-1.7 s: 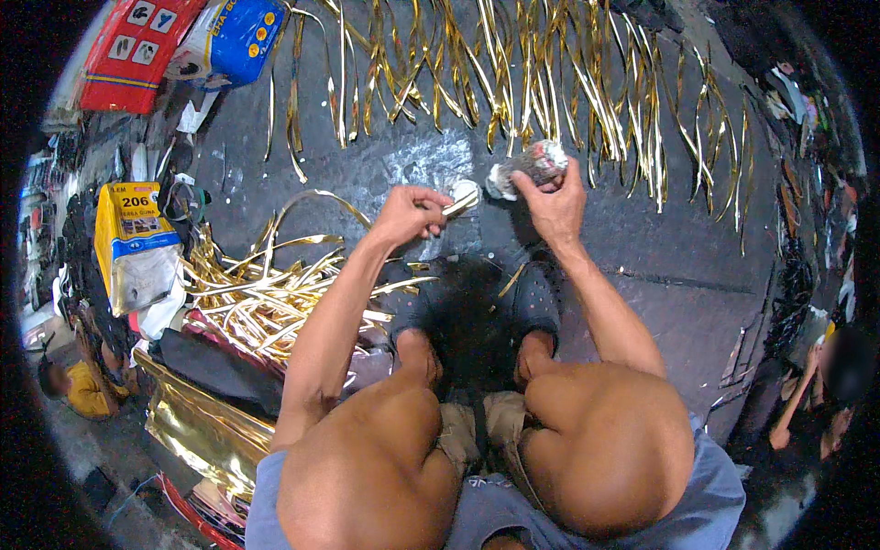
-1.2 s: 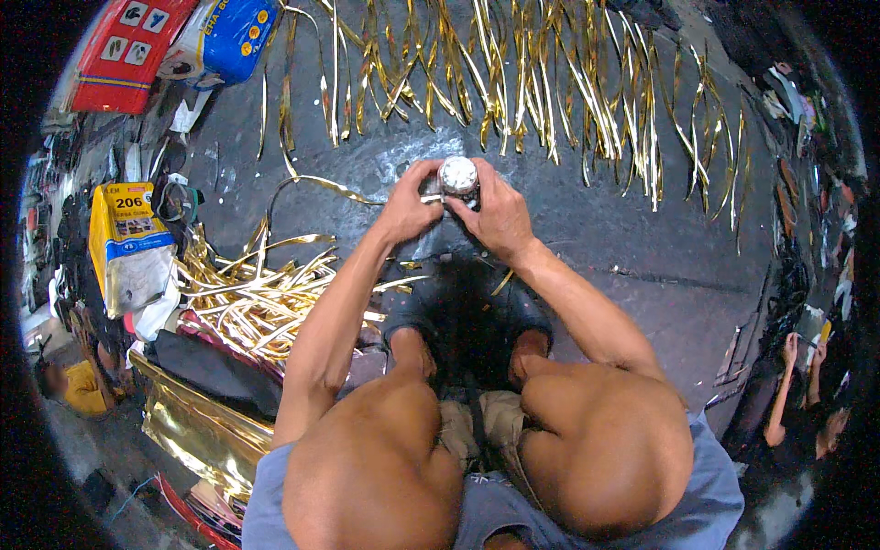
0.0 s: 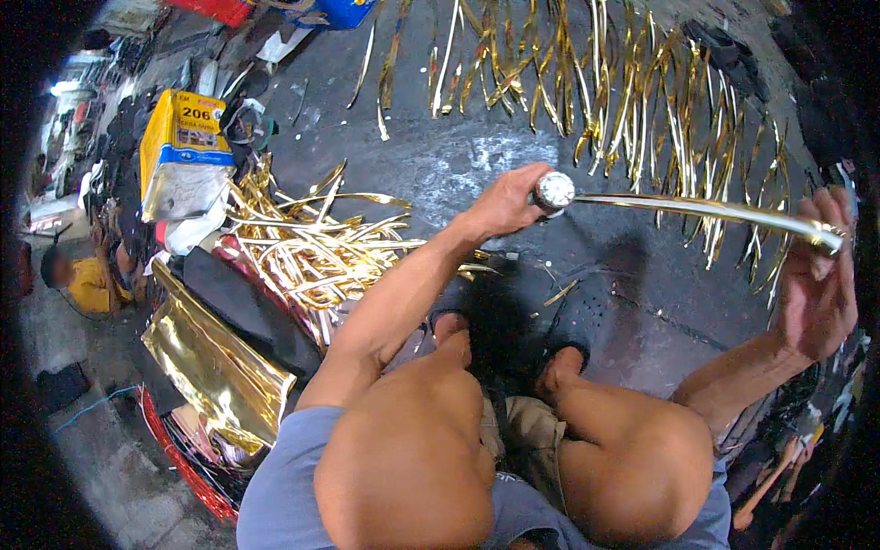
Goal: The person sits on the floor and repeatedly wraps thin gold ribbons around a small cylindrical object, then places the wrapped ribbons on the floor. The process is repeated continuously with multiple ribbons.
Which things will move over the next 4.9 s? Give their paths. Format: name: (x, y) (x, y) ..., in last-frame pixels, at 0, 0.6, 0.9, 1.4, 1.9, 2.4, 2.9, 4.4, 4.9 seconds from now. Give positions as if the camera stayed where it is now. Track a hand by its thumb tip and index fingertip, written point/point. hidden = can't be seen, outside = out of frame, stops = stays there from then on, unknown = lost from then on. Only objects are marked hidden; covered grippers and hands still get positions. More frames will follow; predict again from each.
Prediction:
small cylindrical glue bottle: (553, 192) (551, 195) (551, 195) (552, 195) (603, 181) (616, 196) (556, 185) (560, 199) (560, 199)
thin gold ribbon: (687, 206) (565, 100) (517, 72) hidden hidden hidden hidden hidden hidden
thin gold ribbon: hidden (329, 190) (332, 189) (332, 191) (452, 203) (515, 207) (516, 197) (709, 72) (734, 113)
left hand: (550, 207)/(553, 179) (325, 199)/(319, 183) (324, 200)/(317, 195) (326, 207)/(321, 201) (463, 201)/(469, 194) (509, 214)/(512, 207) (532, 204)/(536, 173) (476, 185)/(476, 141) (338, 207)/(335, 201)

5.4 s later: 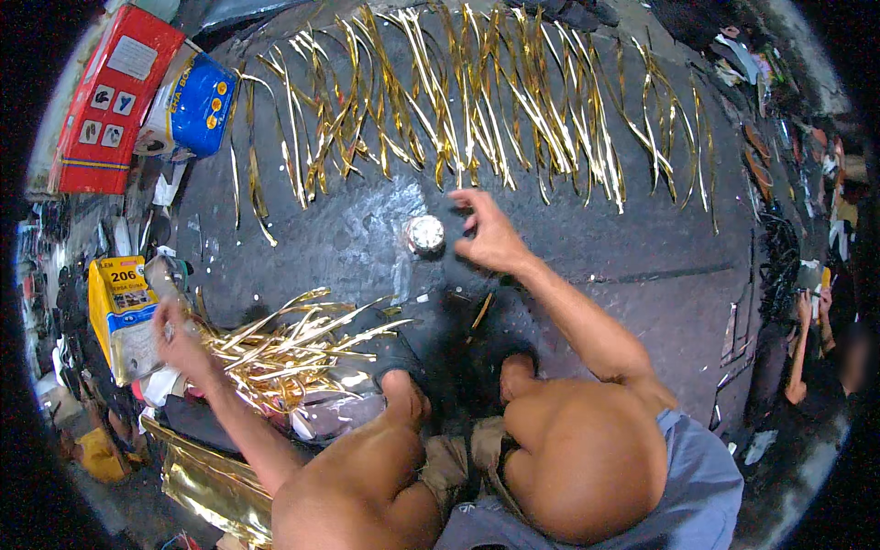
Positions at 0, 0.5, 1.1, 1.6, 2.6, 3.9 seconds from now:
small cylindrical glue bottle: (424, 235) (450, 200) (456, 202) (424, 229) (435, 229) (427, 231)
thin gold ribbon: (179, 305) (314, 278) (323, 266) (317, 268) (560, 183) hidden
left hand: (181, 300)/(177, 295) (395, 255)/(401, 237) (409, 246)/(406, 237) (432, 248)/(425, 208) (428, 245)/(424, 213) (310, 268)/(300, 277)
right hand: (462, 238)/(459, 195) (436, 210)/(465, 181) (444, 214)/(472, 172) (437, 247)/(437, 207) (725, 147)/(709, 101) (456, 231)/(449, 194)

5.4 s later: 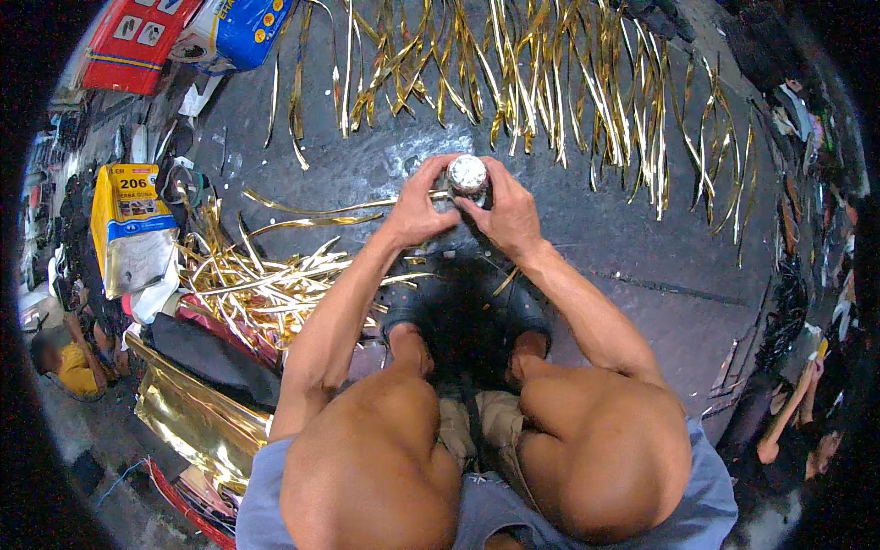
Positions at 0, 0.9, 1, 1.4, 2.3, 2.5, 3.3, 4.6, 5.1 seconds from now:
small cylindrical glue bottle: (466, 176) (476, 180) (469, 182) (466, 187) (473, 186) (473, 184) (529, 156) (468, 193) (470, 189)
thin gold ribbon: (344, 208) (587, 171) (619, 175) (625, 13) (500, 83) hidden hidden hidden hidden
thin gold ribbon: hidden hidden hidden hidden (367, 193) (407, 178) (330, 232) (579, 178) (689, 50)
left hand: (464, 205)/(458, 162) (472, 199)/(469, 164) (468, 199)/(466, 163) (446, 207)/(442, 164) (357, 203)/(358, 196) (400, 193)/(405, 177) (441, 200)/(443, 187) (467, 211)/(465, 177) (413, 212)/(400, 169)
right hand: (467, 200)/(483, 160) (709, 189)/(720, 131) (761, 199)/(768, 132) unknown

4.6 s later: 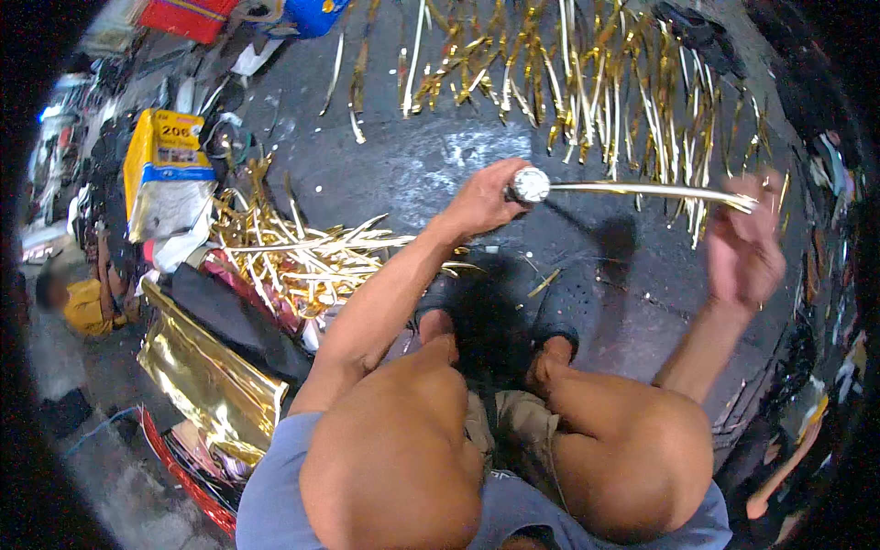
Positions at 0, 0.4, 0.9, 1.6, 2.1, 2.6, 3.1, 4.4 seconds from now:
small cylindrical glue bottle: (528, 187) (531, 183) (531, 183) (531, 183) (559, 158) (591, 168) (531, 176) (525, 180)
thin gold ribbon: (639, 190) (753, 90) (776, 96) hidden hidden hidden hidden hidden
thin gold ribbon: hidden hidden (357, 215) (376, 119) (488, 180) (391, 200) (406, 177) (742, 87)
left hand: (523, 204)/(527, 171) (469, 196)/(463, 152) (350, 221)/(345, 218) (354, 138)/(353, 118) (486, 192)/(494, 171) (494, 191)/(497, 170) (526, 201)/(533, 153) (429, 188)/(442, 153)

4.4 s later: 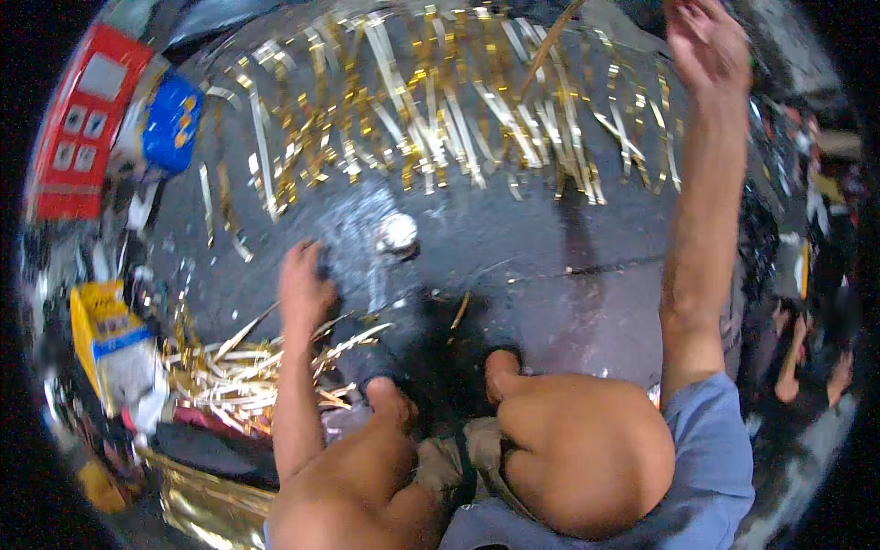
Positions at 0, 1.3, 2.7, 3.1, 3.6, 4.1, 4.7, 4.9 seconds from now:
small cylindrical glue bottle: (397, 234) (415, 210) (397, 233) (403, 228) (394, 233) (387, 240) (387, 240) (390, 229)
thin gold ribbon: hidden (365, 242) (297, 282) (323, 271) (563, 18) (653, 26) (668, 121) hidden
thin gold ribbon: hidden hidden hidden hidden hidden (341, 311) (332, 259) (342, 232)
left hand: (318, 282)/(315, 247) (358, 260)/(360, 243) (402, 253)/(390, 216) (407, 248)/(396, 214) (397, 257)/(387, 215) (321, 321)/(322, 310) (317, 261)/(310, 269) (331, 249)/(332, 240)
right hand: (711, 6)/outside (396, 232)/(409, 199) (421, 234)/(424, 206) (438, 206)/(445, 197) (758, 79)/(741, 41) (687, 63)/(693, 70) (441, 239)/(442, 211) (387, 253)/(392, 210)

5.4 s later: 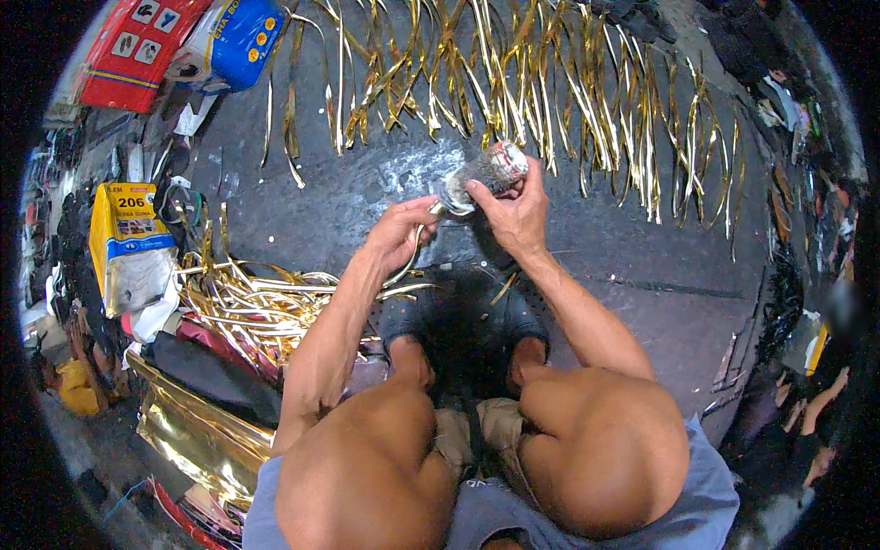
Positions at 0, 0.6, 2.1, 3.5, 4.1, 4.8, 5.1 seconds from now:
small cylindrical glue bottle: (487, 175) (472, 186) (468, 192) (480, 181) (507, 184) (467, 191) (464, 193)
thin gold ribbon: (408, 264) (442, 204) (697, 73) hidden hidden hidden hidden
thin gold ribbon: hidden hidden hidden (408, 195) (414, 269) (359, 260) (365, 254)
left hand: (433, 220)/(443, 201) (442, 207)/(439, 195) (465, 220)/(460, 174) (401, 205)/(402, 203) (440, 235)/(452, 216) (454, 209)/(453, 167) (467, 217)/(462, 173)
right hand: (473, 182)/(507, 157) (461, 204)/(486, 168) (831, 176)/(824, 132) (463, 198)/(483, 172) (494, 196)/(519, 179) (461, 213)/(481, 173) (487, 207)/(494, 181)

